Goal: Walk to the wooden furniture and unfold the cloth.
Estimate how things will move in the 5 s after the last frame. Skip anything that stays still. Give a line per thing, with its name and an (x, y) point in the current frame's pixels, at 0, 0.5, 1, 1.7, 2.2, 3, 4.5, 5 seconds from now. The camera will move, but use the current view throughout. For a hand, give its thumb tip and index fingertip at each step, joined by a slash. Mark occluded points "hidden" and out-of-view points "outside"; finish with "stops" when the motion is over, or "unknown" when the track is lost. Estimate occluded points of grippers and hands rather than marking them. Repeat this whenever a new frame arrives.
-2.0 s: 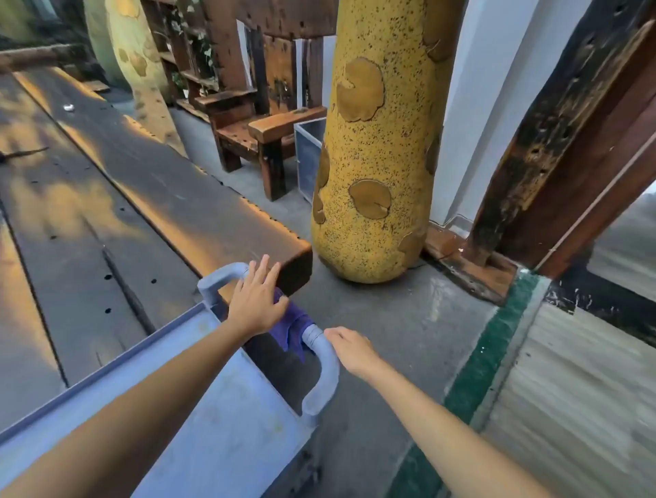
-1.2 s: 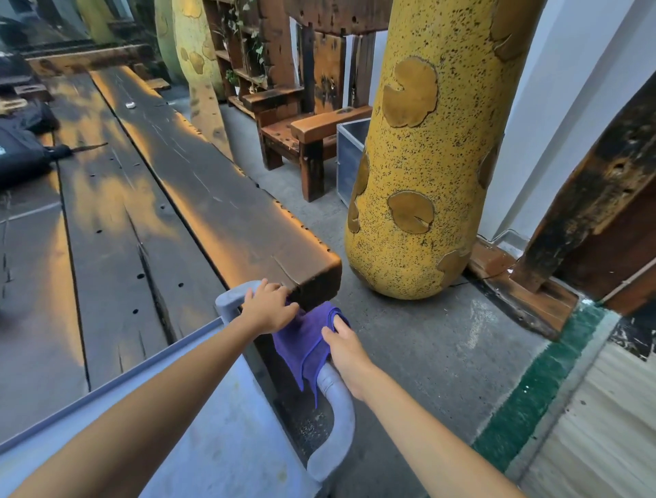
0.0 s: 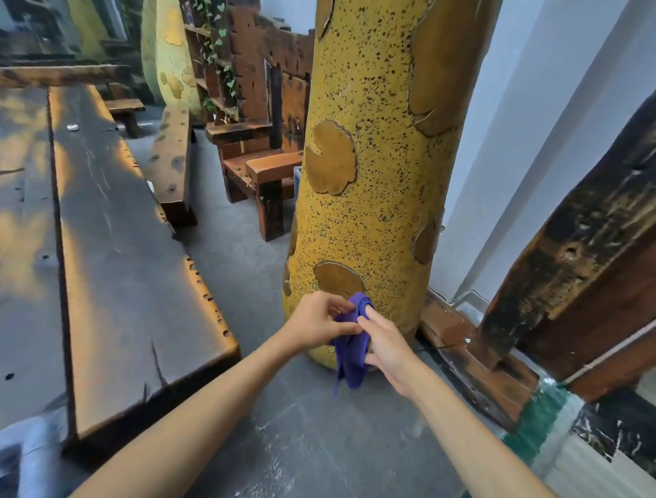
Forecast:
purple cloth: (353, 344) (297, 270) (240, 215) (225, 161) (225, 139) (222, 81) (244, 16) (253, 1)
left hand: (358, 328)/(353, 313) (249, 248)/(253, 249) (186, 204)/(181, 192) (171, 156)/(172, 155) (182, 134)/(188, 136) (194, 68)/(198, 66) (236, 26)/(236, 26) (247, 20)/(247, 21)
right hand: (360, 320)/(357, 304) (332, 250)/(315, 247) (288, 193)/(278, 185) (271, 147)/(271, 147) (266, 132)/(263, 133) (257, 73)/(253, 70) outside outside

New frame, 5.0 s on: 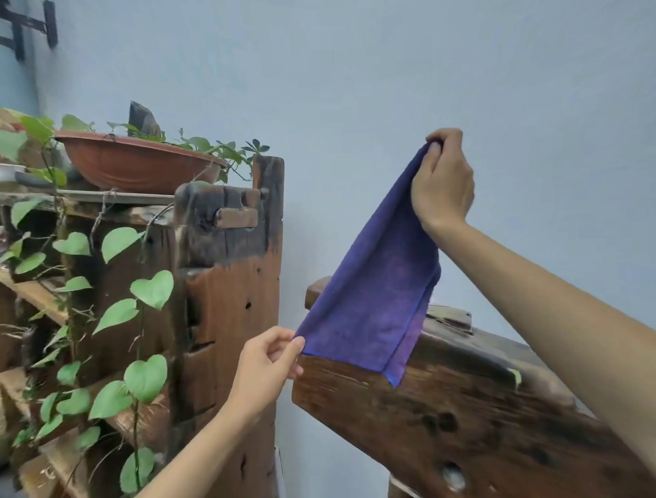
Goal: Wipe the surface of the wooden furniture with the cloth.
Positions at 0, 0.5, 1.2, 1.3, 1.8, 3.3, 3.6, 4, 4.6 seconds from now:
purple cloth: (377, 287) (349, 335) (413, 368) (429, 372) (508, 413) outside outside outside outside
left hand: (299, 341)/(301, 346) (279, 326)/(286, 337) (310, 265)/(340, 280) (310, 265)/(338, 283) (315, 273)/(325, 289) (600, 367)/(567, 382) outside/(626, 394) outside/(626, 405) outside
right hand: (444, 148)/(433, 142) (311, 260)/(324, 283) (382, 319)/(399, 301) (401, 324)/(420, 308) (485, 343)/(498, 333) (637, 415)/(636, 392) outside outside outside

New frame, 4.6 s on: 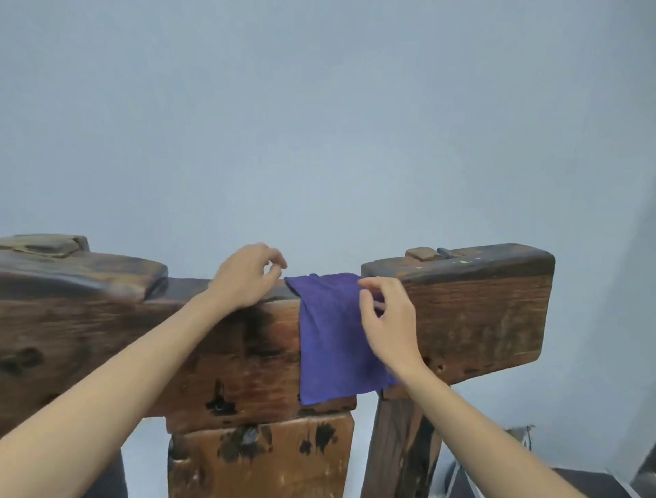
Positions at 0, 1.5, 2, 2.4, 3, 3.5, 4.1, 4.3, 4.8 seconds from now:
purple cloth: (340, 334) (421, 311) (478, 292) (533, 289) (578, 449) (427, 485) outside outside outside
left hand: (275, 265)/(283, 270) (300, 273)/(288, 290) (411, 243)/(400, 264) (404, 257)/(395, 264) (413, 271)/(404, 267) (422, 471)/(424, 469) outside outside outside
right hand: (363, 294)/(360, 280) (378, 266)/(366, 259) (451, 249)/(440, 247) (529, 244)/(521, 258) (565, 407)/(561, 418) (442, 465)/(413, 432) outside outside outside

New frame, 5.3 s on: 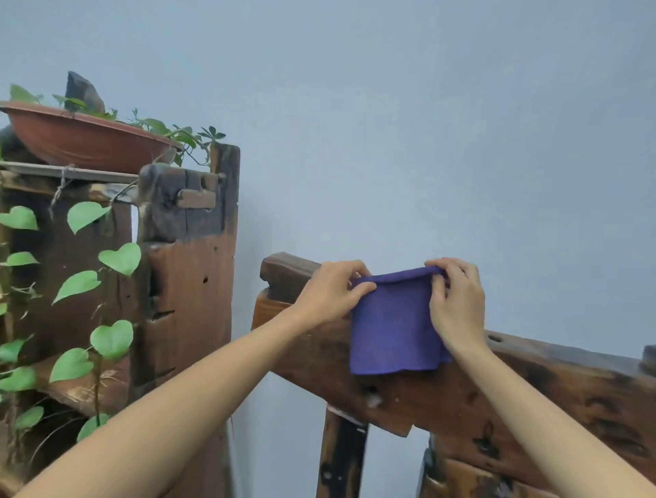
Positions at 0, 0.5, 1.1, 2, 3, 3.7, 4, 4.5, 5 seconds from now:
purple cloth: (398, 320) (362, 301) (284, 278) (315, 293) (296, 356) (377, 385) (382, 306) (389, 304) (395, 303)
left hand: (371, 283)/(369, 284) (284, 256)/(279, 267) (278, 276)/(281, 278) (271, 276)/(287, 286) (252, 281)/(283, 295) (270, 284)/(279, 297) (324, 247)/(325, 261) (376, 274)/(375, 271) (365, 269)/(366, 276)
right hand: (443, 275)/(430, 263) (337, 276)/(343, 266) (254, 250)/(261, 253) (297, 271)/(311, 258) (280, 356)/(285, 335) (345, 394)/(353, 365) (364, 303)/(362, 276) unknown

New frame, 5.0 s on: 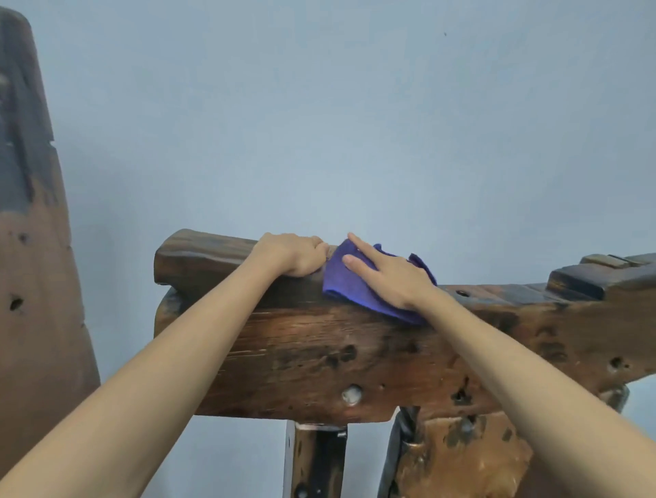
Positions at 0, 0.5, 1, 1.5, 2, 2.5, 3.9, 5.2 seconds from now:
purple cloth: (374, 281) (457, 301) (517, 309) (448, 292) (501, 315) (409, 264) (511, 323) (519, 334)
left hand: (323, 241)/(316, 248) (336, 243)/(317, 251) (365, 224)/(361, 250) (325, 239)/(314, 254) (331, 237)/(316, 254) (332, 242)/(321, 260) (384, 243)/(371, 251) (477, 261)/(428, 277)
right hand: (349, 256)/(350, 235) (431, 277)/(421, 285) (508, 296)/(496, 289) (422, 275)/(431, 290) (506, 322)/(494, 298) (418, 236)/(399, 251) (484, 292)/(469, 294) (485, 357)/(469, 336)

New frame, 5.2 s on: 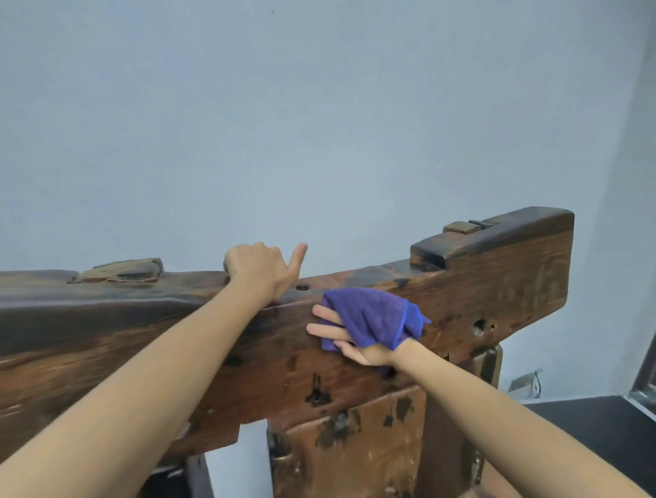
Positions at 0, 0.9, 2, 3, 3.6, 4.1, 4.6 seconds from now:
purple cloth: (372, 317) (579, 254) (467, 256) (537, 221) (534, 232) (551, 219) (569, 309)
left hand: (306, 250)/(267, 275) (422, 228)/(391, 246) (390, 214)/(426, 253) (421, 214)/(423, 261) (428, 222)/(410, 263) (447, 235)/(435, 253) (445, 233)/(436, 254)
right hand: (338, 349)/(327, 329) (546, 246)/(553, 219) (455, 268)/(443, 252) (511, 203)/(516, 213) (504, 217)/(484, 214) (520, 202)/(522, 221) (536, 292)/(539, 300)

